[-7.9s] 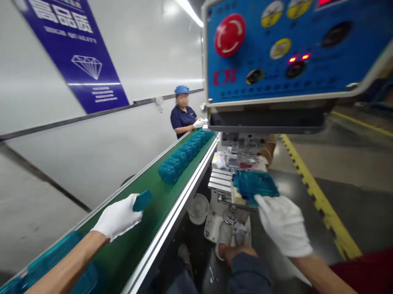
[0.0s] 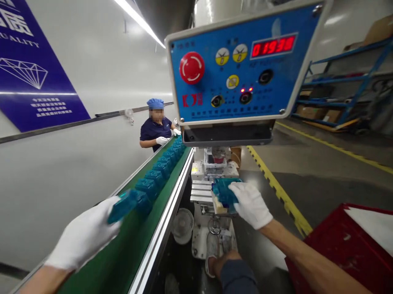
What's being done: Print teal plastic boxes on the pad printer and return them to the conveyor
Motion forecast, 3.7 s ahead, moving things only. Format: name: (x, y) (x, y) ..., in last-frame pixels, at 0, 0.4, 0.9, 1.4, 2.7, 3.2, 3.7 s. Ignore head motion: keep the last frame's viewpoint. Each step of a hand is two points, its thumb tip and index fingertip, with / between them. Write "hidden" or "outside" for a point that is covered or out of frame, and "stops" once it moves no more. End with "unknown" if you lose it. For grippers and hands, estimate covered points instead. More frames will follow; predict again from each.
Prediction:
teal plastic box: (123, 207) (245, 190) (227, 193) (227, 193) (278, 193) (229, 201) (189, 207)
teal plastic box: (227, 190) (310, 202) (216, 206) (146, 209) (144, 199) stops
teal plastic box: hidden hidden outside outside (228, 186) (238, 193) (238, 193)
left hand: (132, 209)/(139, 197) (235, 200)/(241, 189) (284, 213)/(264, 199) outside/(146, 268) (219, 197)/(228, 187) (248, 188)/(231, 178) outside
right hand: (239, 197)/(232, 186) (301, 215)/(303, 207) unknown

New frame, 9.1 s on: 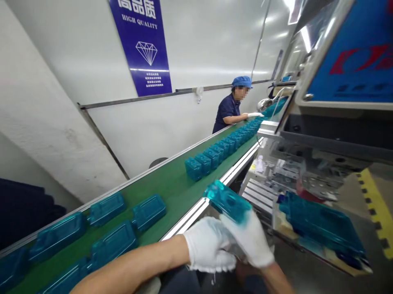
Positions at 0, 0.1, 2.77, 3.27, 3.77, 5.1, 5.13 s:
teal plastic box: (322, 224) (322, 224) (181, 176) (189, 171) stops
teal plastic box: (149, 212) (149, 212) (149, 212) (149, 212) (327, 214) (227, 197) (214, 191)
teal plastic box: (107, 209) (107, 209) (107, 209) (169, 190) (230, 172) (321, 223) (321, 223)

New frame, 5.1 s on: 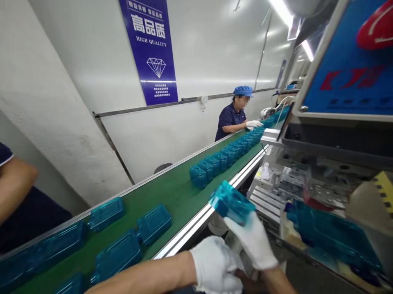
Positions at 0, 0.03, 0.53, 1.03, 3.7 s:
teal plastic box: (232, 203) (219, 197) (190, 180) hidden hidden
teal plastic box: (332, 232) (332, 232) (332, 232) (324, 224) hidden
teal plastic box: (154, 224) (154, 224) (156, 209) (207, 184) (337, 225)
teal plastic box: (107, 214) (107, 214) (107, 214) hidden (270, 195)
right hand: (225, 212)/(228, 203) (216, 209)/(219, 201) (193, 197)/(196, 190) (334, 246)/(325, 226) (343, 242)/(340, 223)

